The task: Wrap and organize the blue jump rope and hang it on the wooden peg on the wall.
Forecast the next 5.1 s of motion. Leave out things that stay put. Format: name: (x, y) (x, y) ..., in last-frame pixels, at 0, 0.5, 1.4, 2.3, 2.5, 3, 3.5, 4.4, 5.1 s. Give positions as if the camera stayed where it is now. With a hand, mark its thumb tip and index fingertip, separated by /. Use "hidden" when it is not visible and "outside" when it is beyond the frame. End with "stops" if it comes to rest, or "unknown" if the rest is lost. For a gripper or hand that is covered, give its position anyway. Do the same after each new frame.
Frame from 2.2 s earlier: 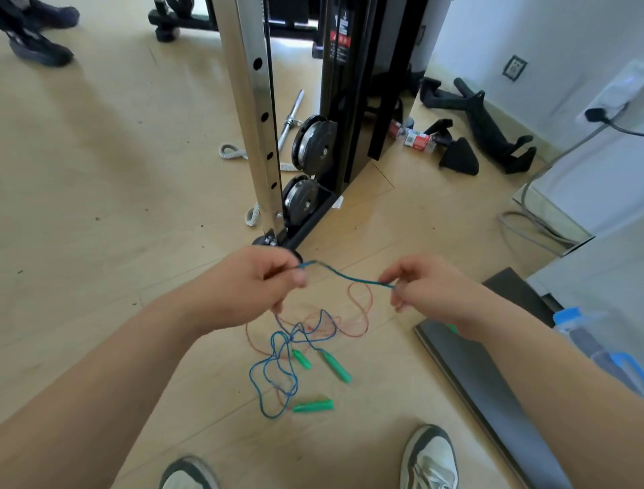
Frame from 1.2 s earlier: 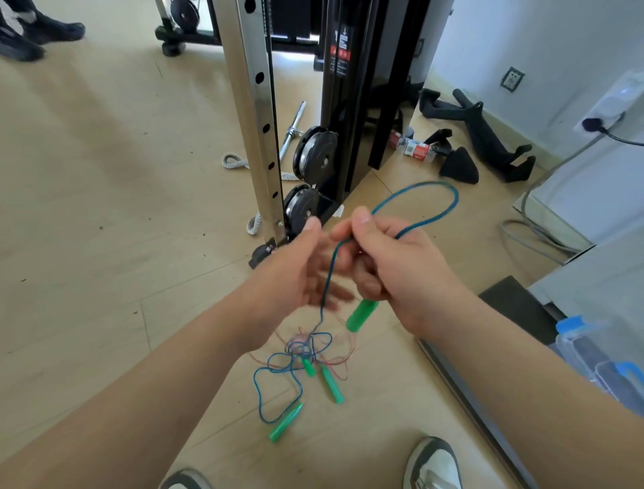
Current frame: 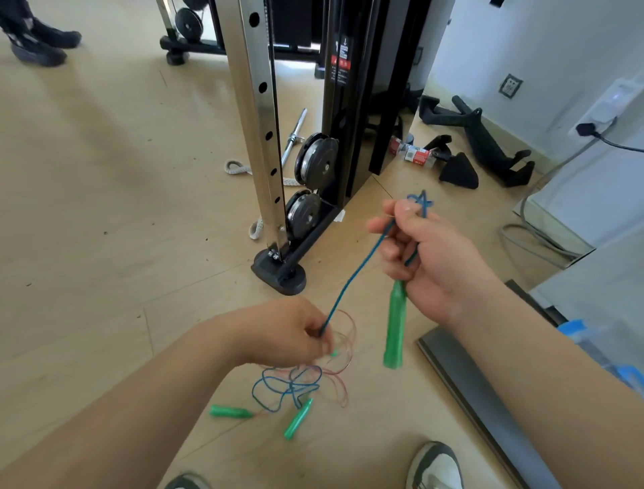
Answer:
blue jump rope with green handles: (357, 282) (332, 295) (372, 285) (369, 301) (350, 307) (368, 298) (348, 303) (347, 322) (369, 342)
left hand: (325, 347)/(320, 354) (297, 211)/(318, 231) (312, 343)/(313, 355) (326, 348)/(335, 360) (325, 238)/(342, 238) (347, 342)/(362, 346) (295, 204)/(314, 206) (312, 225)/(332, 246) (350, 321)/(336, 338)
right hand: (397, 209)/(384, 215) (331, 283)/(322, 296) (426, 219)/(409, 239) (420, 227)/(403, 235) (356, 292)/(343, 303) (393, 224)/(386, 240) (353, 290)/(341, 305) (358, 284)/(335, 300) (392, 294)/(389, 323)

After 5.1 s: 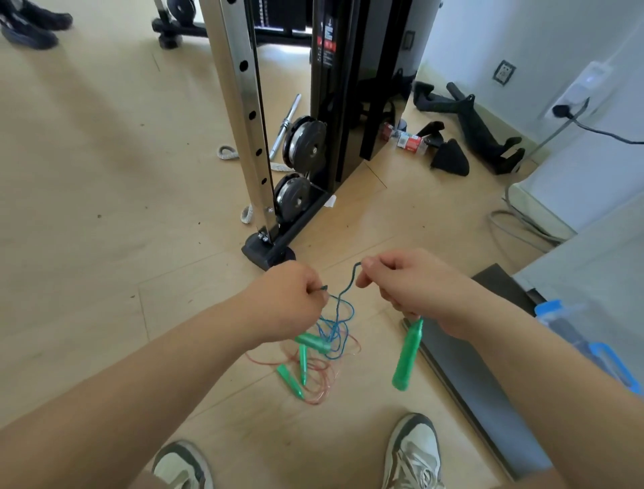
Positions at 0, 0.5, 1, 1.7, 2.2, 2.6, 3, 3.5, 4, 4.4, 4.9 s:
blue jump rope with green handles: (342, 308) (323, 309) (356, 288) (342, 280) (331, 275) (349, 267) (330, 264) (353, 292) (344, 265) (345, 269) (356, 260)
left hand: (325, 289)/(313, 305) (329, 275)/(332, 289) (348, 310)/(331, 321) (315, 277)/(319, 299) (316, 242)/(316, 254) (334, 294)/(314, 316) (296, 211)/(293, 233) (346, 313)/(333, 323) (320, 278)/(312, 305) (328, 255)/(322, 271) (340, 281)/(334, 307)
right hand: (364, 263)/(361, 290) (335, 267)/(349, 309) (373, 230)/(361, 234) (342, 233)/(331, 247) (335, 254)/(323, 271) (365, 221)/(348, 232) (343, 255)/(331, 278) (355, 247)/(349, 265) (347, 229)/(337, 247) (346, 249)/(337, 273) (353, 238)/(338, 247)

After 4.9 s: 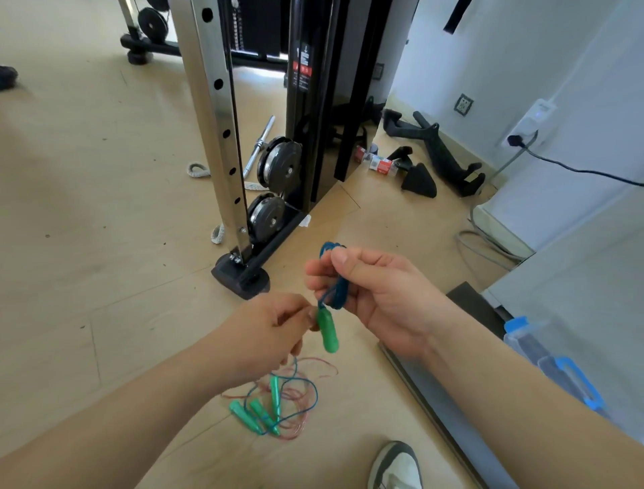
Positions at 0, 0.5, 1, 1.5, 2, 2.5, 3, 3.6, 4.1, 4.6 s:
blue jump rope with green handles: (335, 285) (320, 295) (299, 308) (336, 289) (320, 301) (327, 289) (330, 287) (305, 290) (331, 286) (321, 285)
left hand: (318, 308)/(312, 336) (284, 249)/(285, 269) (282, 251)/(283, 268) (318, 319)/(305, 345) (292, 274)/(296, 288) (289, 281)/(289, 303) (304, 276)/(305, 288) (282, 279)/(288, 306) (313, 293)/(314, 313) (286, 290)/(291, 307)
right hand: (332, 262)/(316, 272) (315, 273)/(302, 293) (297, 288)/(286, 309) (339, 253)/(327, 266) (314, 272)/(300, 296) (324, 258)/(306, 276) (329, 277)/(327, 294) (309, 263)/(282, 276) (337, 274)/(328, 288) (320, 262)/(304, 271)

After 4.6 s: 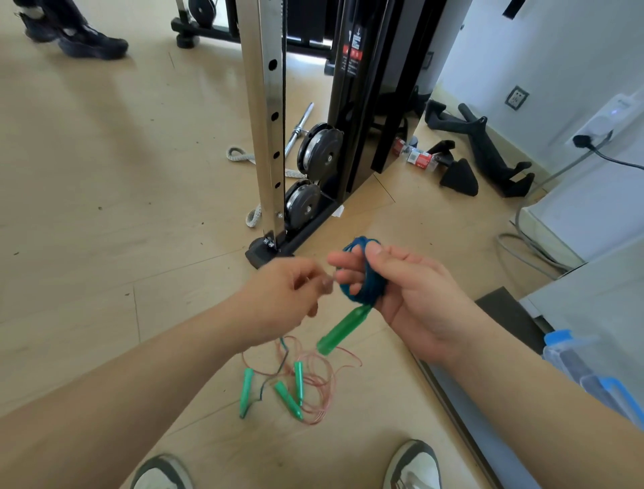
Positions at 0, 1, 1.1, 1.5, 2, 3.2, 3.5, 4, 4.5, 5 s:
blue jump rope with green handles: (365, 274) (365, 272) (376, 269) (360, 291) (367, 275) (344, 306) (347, 309) (341, 318) (347, 299) (336, 309)
left hand: (328, 277)/(332, 294) (341, 297)/(350, 314) (354, 314)/(347, 332) (344, 267)/(345, 279) (332, 292)/(338, 303) (326, 262)/(317, 269) (323, 276)/(338, 256) (333, 307)/(353, 298) (331, 296)/(347, 284) (312, 253)/(323, 248)
right hand: (367, 251)/(350, 259) (375, 248)/(348, 254) (381, 249)/(360, 255) (361, 264)/(344, 289) (375, 248)/(352, 258) (346, 295)/(334, 307) (348, 294)/(335, 309) (340, 309)/(338, 312) (352, 292)/(341, 279) (339, 293)/(328, 291)

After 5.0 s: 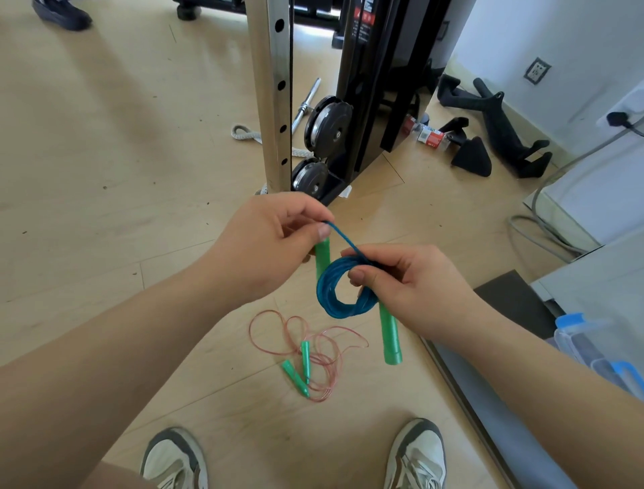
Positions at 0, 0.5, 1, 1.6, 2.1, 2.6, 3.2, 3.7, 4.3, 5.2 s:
blue jump rope with green handles: (347, 286) (338, 271) (352, 257) (354, 250) (371, 244) (358, 257) (339, 283) (343, 277) (350, 275) (365, 285)
left hand: (322, 228)/(333, 223) (308, 203)/(322, 204) (348, 269)/(359, 230) (364, 285)/(359, 212) (366, 237)/(356, 230) (320, 289)/(324, 234) (329, 293)/(351, 248) (347, 266)/(347, 276) (352, 270)/(359, 272) (363, 282)/(373, 279)
right hand: (350, 269)/(339, 267) (351, 256)/(327, 247) (368, 245)/(348, 224) (376, 239)/(361, 231) (387, 229)/(385, 242) (367, 246)/(363, 244) (356, 275)/(336, 258) (354, 264)/(362, 262) (378, 253)/(365, 249) (378, 236)/(384, 238)

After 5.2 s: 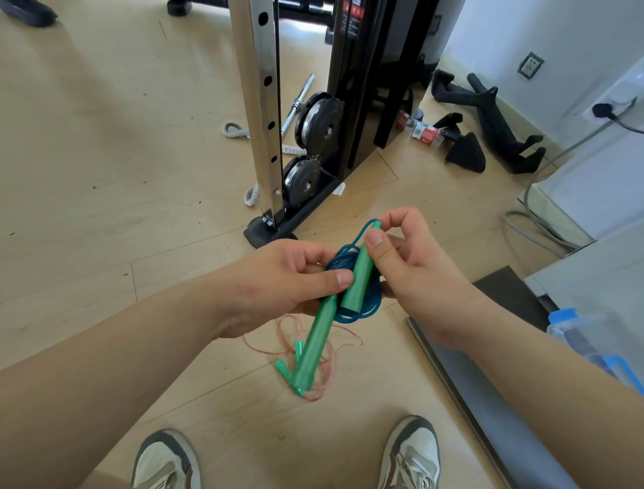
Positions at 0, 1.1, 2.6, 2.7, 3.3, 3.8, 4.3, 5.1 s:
blue jump rope with green handles: (352, 284) (337, 293) (406, 188) (444, 147) hidden hidden hidden outside
left hand: (349, 281)/(360, 278) (317, 285)/(341, 280) (399, 178)/(396, 153) (441, 136)/(444, 103) unknown
right hand: (365, 234)/(371, 236) (328, 265)/(331, 270) (420, 215)/(411, 201) (451, 145)/(449, 167) unknown

